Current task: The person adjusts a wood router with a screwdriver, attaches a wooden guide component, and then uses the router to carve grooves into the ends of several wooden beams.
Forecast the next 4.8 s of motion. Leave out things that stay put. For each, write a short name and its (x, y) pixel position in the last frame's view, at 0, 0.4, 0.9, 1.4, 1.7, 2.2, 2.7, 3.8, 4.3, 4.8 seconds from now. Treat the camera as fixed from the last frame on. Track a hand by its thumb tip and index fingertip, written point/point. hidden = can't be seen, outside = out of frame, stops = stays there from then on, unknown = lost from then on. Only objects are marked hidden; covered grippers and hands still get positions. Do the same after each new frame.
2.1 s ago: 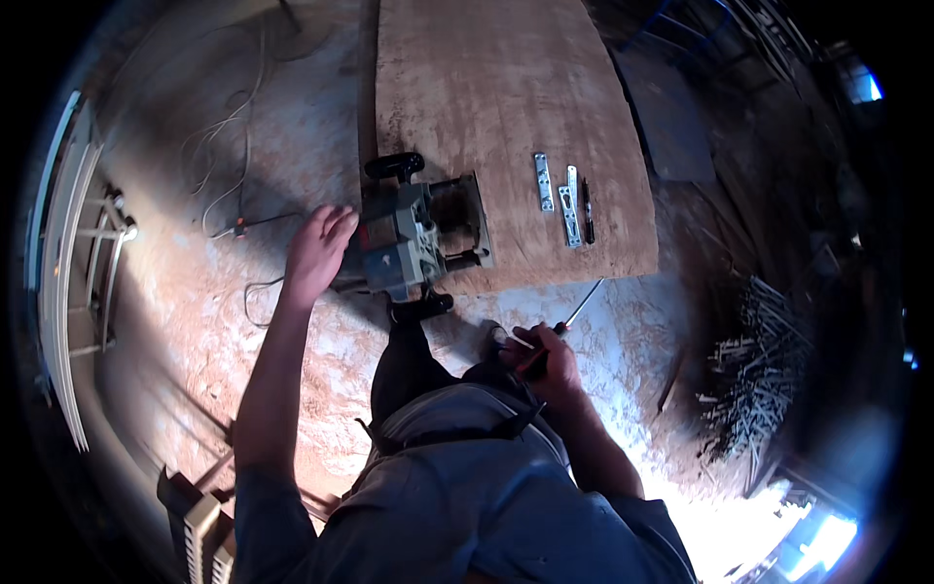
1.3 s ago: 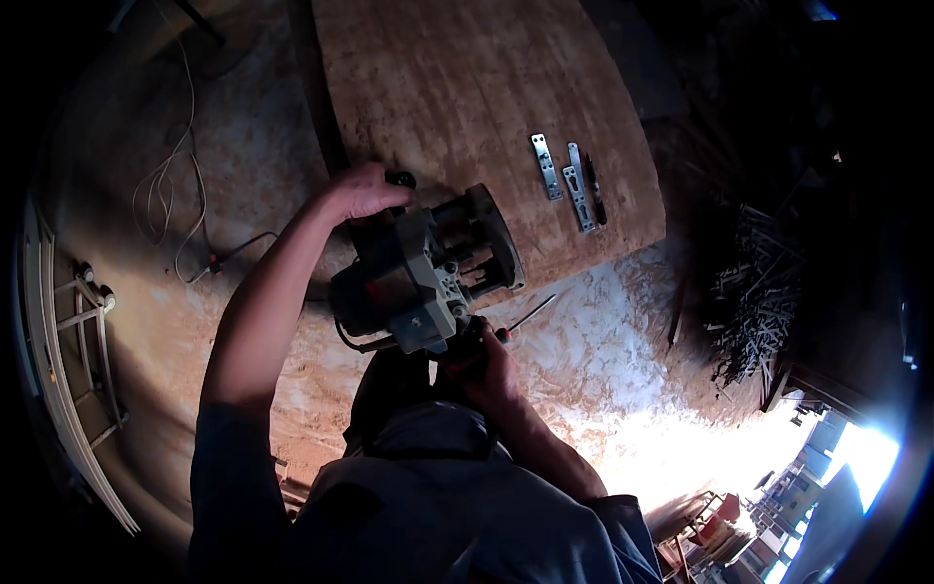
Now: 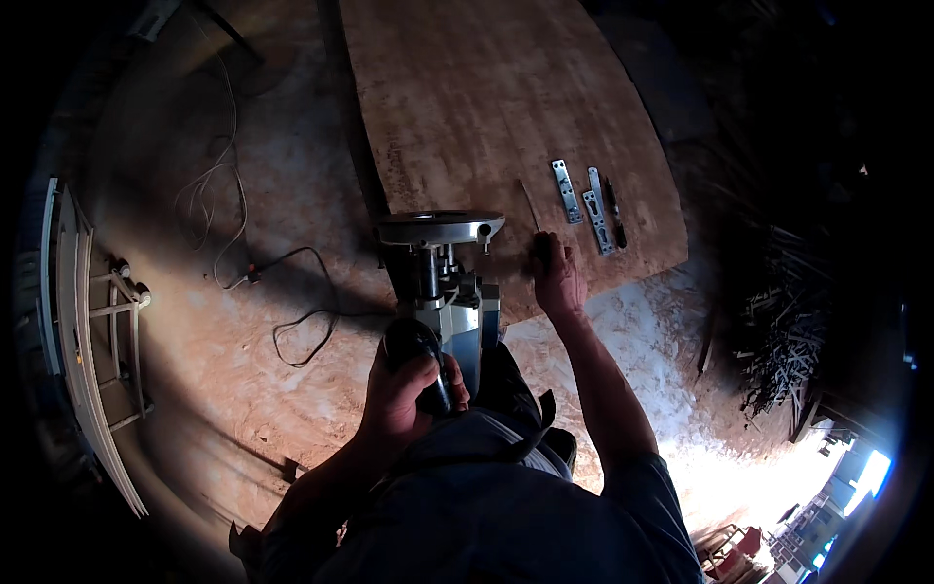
plunge router: (442, 304) (455, 305) (476, 322) (486, 336) (486, 330) (475, 328) (470, 326) (470, 317) stops
left hand: (428, 362)/(427, 329) (478, 372)/(470, 342) (494, 396)/(483, 361) (492, 414)/(481, 374) (489, 402)/(483, 358) (484, 394)/(490, 356) (414, 308)/(414, 307) (415, 297)/(421, 295) stops
right hand: (537, 263)/(548, 236) (547, 264)/(537, 259) (532, 276)/(516, 285) (522, 296)/(520, 293) (486, 424)/(507, 354) (471, 417)/(511, 345) (464, 417)/(501, 348) unknown

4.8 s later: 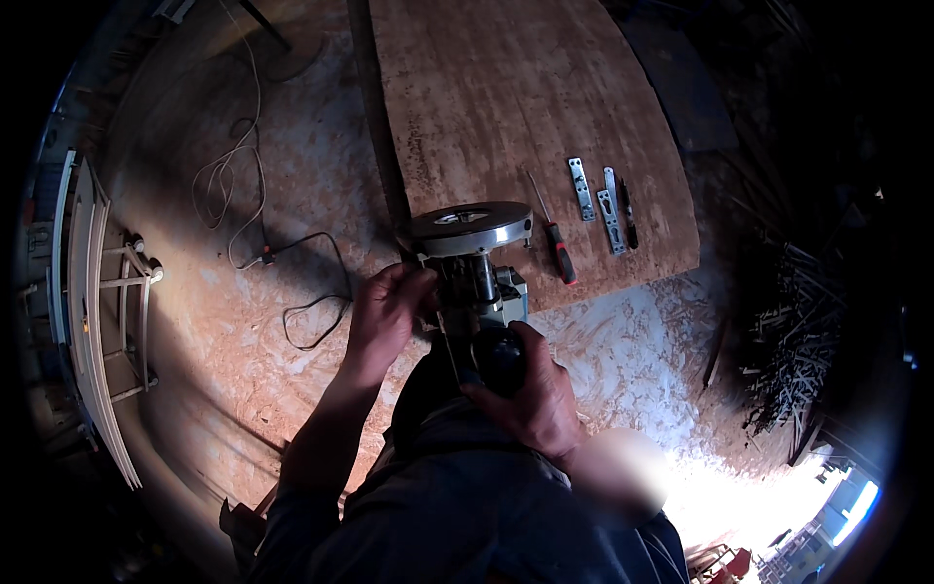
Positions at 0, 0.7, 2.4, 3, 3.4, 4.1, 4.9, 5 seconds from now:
plunge router: (479, 296) (476, 299) (478, 302) (481, 307) (466, 312) (452, 306) (473, 298) (472, 303)
left hand: (430, 279)/(429, 278) (424, 277)/(431, 274) (433, 275)/(430, 282) (438, 286)/(433, 292) (427, 288)/(432, 297) (406, 259)/(411, 267) (420, 230)/(417, 217) (414, 222)/(410, 211)
right hand: (471, 393)/(514, 321) (465, 394)/(508, 324) (473, 393)/(515, 327) (485, 403)/(524, 337) (457, 396)/(503, 348) (429, 376)/(482, 342) (443, 376)/(501, 349) (441, 376)/(499, 349)

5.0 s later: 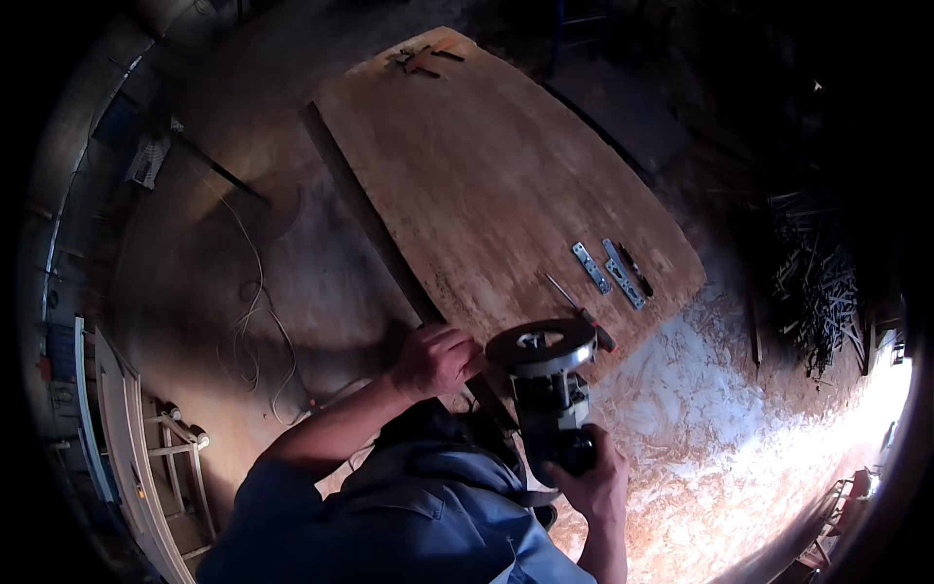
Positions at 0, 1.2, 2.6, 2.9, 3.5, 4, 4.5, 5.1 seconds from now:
plunge router: (550, 401) (578, 452) (553, 391) (562, 370) (578, 371) stops
router edge guide with two rods: (419, 61) (422, 51) (429, 108) (412, 141) (444, 231) (529, 251) (566, 264) (600, 278)
left hand: (477, 356)/(472, 348) (415, 76)/(407, 75) (399, 126)/(407, 118) (381, 111)/(398, 121) (354, 210)/(457, 201) (512, 263)/(560, 232) (575, 288)/(602, 254) (629, 303)/(616, 284)
right hand: (548, 466)/(585, 427) (559, 506)/(597, 505) (519, 440)/(565, 443) (528, 408)/(574, 413) (543, 399)/(580, 402) (533, 398)/(572, 404) stops

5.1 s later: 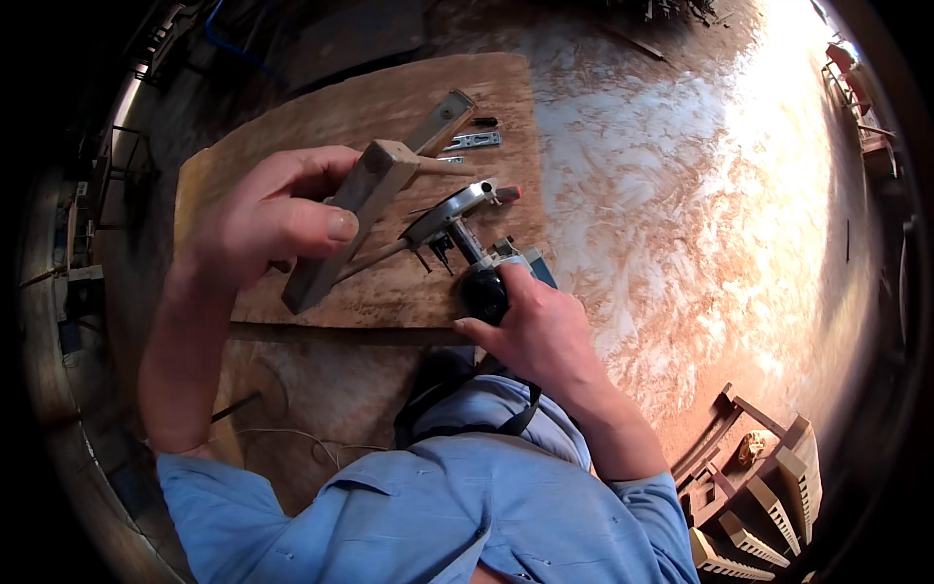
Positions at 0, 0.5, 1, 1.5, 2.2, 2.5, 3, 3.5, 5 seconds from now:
router edge guide with two rods: (372, 204) (409, 189) (428, 176) (422, 173) (445, 159) (442, 157) (444, 161) (437, 165) (444, 170)
left hand: (341, 230)/(378, 196) (409, 217)/(427, 191) (421, 197)/(427, 199) (454, 138)/(446, 143) (431, 203)/(415, 151) (425, 202)/(412, 154) (394, 188)/(368, 130) (437, 283)/(439, 274) (515, 297)/(501, 274)
right hand: (471, 325)/(509, 295) (472, 325)/(506, 290) (470, 326)/(509, 296) (480, 313)/(514, 283) (478, 312)/(512, 279) (477, 310)/(517, 286) (476, 306)/(516, 283) (485, 287)/(516, 270) (526, 207)/(514, 222)

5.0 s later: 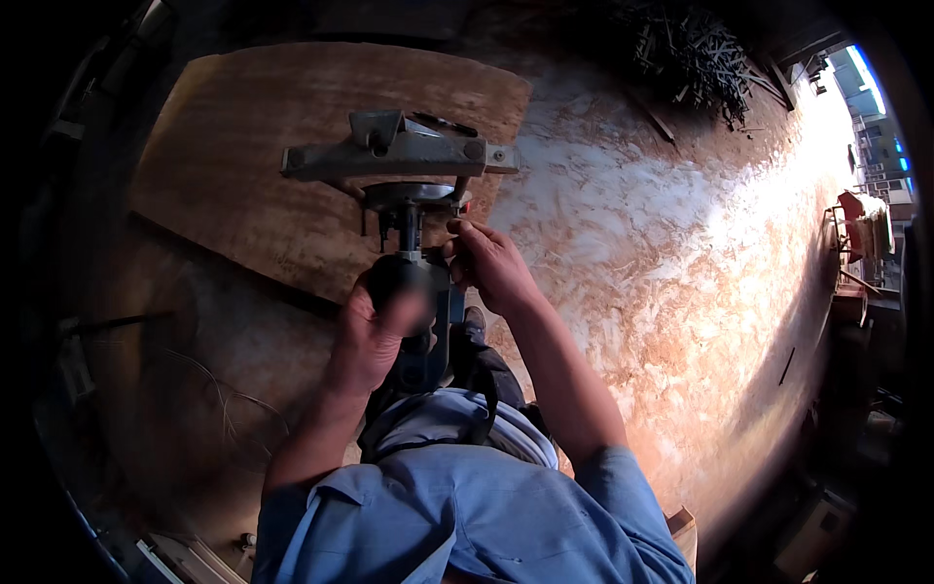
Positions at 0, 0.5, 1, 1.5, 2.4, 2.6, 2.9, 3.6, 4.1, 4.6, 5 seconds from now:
plunge router: (414, 267) (418, 264) (409, 267) (401, 267) (396, 278) (399, 273) (396, 271) (402, 275) (398, 270) (391, 273) (390, 273)
red and black screwdriver: (451, 202) (451, 202) (451, 202) (451, 202) (451, 202) (444, 202) (491, 212) outside (131, 266) outside hidden
router edge guide with two rods: (397, 156) (403, 158) (395, 161) (384, 153) (353, 184) (357, 187) (357, 181) (371, 158) (375, 156) (372, 154) (367, 153)
left hand: (415, 299)/(414, 274) (421, 297)/(416, 278) (425, 295)/(415, 273) (424, 289)/(417, 263) (386, 296)/(395, 302) (393, 302)/(398, 304) (396, 296)/(404, 293) (419, 290)/(414, 277) (424, 286)/(421, 274) stops
right hand: (467, 221)/(450, 231) (457, 214)/(457, 227) (501, 215)/(509, 205) (417, 177)/(447, 148) (475, 208)/(476, 184) (446, 217)/(452, 195) (502, 226)/(512, 227) (571, 78)/(549, 31) (446, 108)/(430, 63) unknown

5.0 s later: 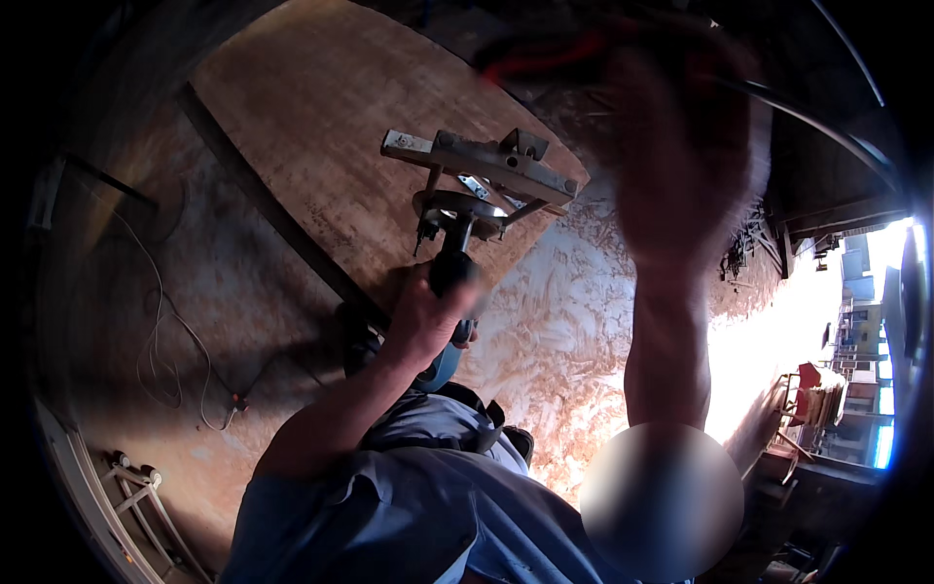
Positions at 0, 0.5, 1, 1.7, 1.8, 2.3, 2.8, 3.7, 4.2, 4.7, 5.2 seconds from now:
red and black screwdriver: (679, 66) (652, 48) (660, 171) (536, 101) (666, 57) (653, 164) (744, 123) (695, 118) (644, 171) (669, 101) (648, 174)
router edge guide with two rods: (489, 165) (491, 170) (490, 172) (473, 171) (490, 172) (493, 178) stops
right hand: (538, 92)/(555, 46) (553, 56)/(564, 23) (669, 165)/(680, 141) (538, 109)/(548, 85) (608, 66)/(615, 43) (685, 159)/(700, 132) (705, 141)/(724, 96) (681, 124)/(690, 93) (637, 174)/(646, 148) (572, 106)/(587, 68) (631, 177)/(644, 152)

